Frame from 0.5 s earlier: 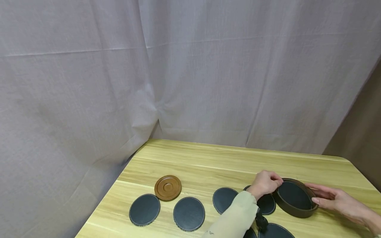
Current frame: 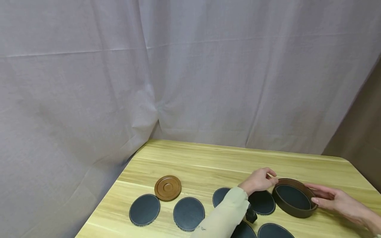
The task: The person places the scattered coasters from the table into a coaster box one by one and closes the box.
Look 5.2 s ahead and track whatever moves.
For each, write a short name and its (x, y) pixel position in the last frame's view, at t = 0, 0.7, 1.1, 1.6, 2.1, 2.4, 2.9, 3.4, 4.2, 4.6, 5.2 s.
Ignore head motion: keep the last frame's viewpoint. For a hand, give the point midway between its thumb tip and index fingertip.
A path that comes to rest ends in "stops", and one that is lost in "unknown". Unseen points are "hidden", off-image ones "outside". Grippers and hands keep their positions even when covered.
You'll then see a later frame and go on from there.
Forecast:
black round coaster: (222, 197) (222, 197) (222, 197) (222, 197) (222, 197) (222, 197) (227, 203) (229, 201) (237, 198) (248, 192) (261, 183)
left hand: (282, 178) (271, 179) (264, 181) (253, 188) (237, 191) (231, 195) (229, 197) (232, 193) (238, 184) (243, 181) (254, 177)

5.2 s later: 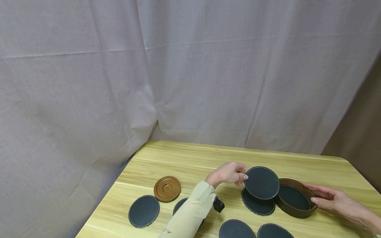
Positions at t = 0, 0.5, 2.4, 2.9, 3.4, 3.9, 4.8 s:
black round coaster: (261, 183) (271, 173) (292, 190) (295, 194) (294, 197) stops
left hand: (253, 177) (262, 169) (283, 177) (286, 181) (286, 177) (284, 174) (264, 182)

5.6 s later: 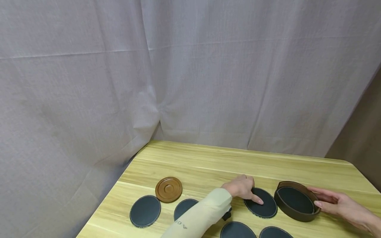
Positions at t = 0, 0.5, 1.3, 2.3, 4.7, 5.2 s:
black round coaster: (261, 203) (260, 203) (261, 200) (275, 198) (296, 192) (297, 195)
left hand: (263, 196) (262, 195) (261, 184) (266, 185) (285, 182) (286, 183)

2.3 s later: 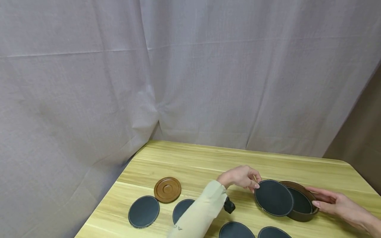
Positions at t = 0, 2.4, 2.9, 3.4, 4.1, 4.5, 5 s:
black round coaster: (274, 198) (294, 192) (295, 194) (296, 197) stops
left hand: (264, 185) (283, 182) (284, 183) (285, 186) (281, 180) (274, 178) (262, 178)

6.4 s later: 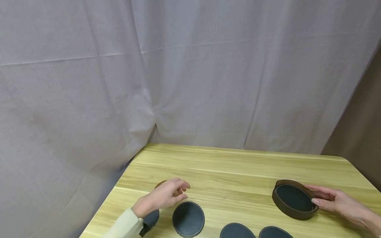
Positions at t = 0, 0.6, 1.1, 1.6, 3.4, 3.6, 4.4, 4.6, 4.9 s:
black round coaster: (151, 218) (151, 218) (143, 217) (143, 217) (181, 198) (186, 191) (208, 175) (213, 171) (222, 168)

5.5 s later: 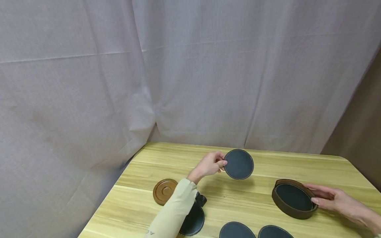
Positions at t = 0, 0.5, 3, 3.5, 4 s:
black round coaster: (239, 164) (250, 166) (296, 193) (295, 194) (294, 196)
left hand: (233, 161) (243, 162) (287, 179) (283, 182) (271, 179)

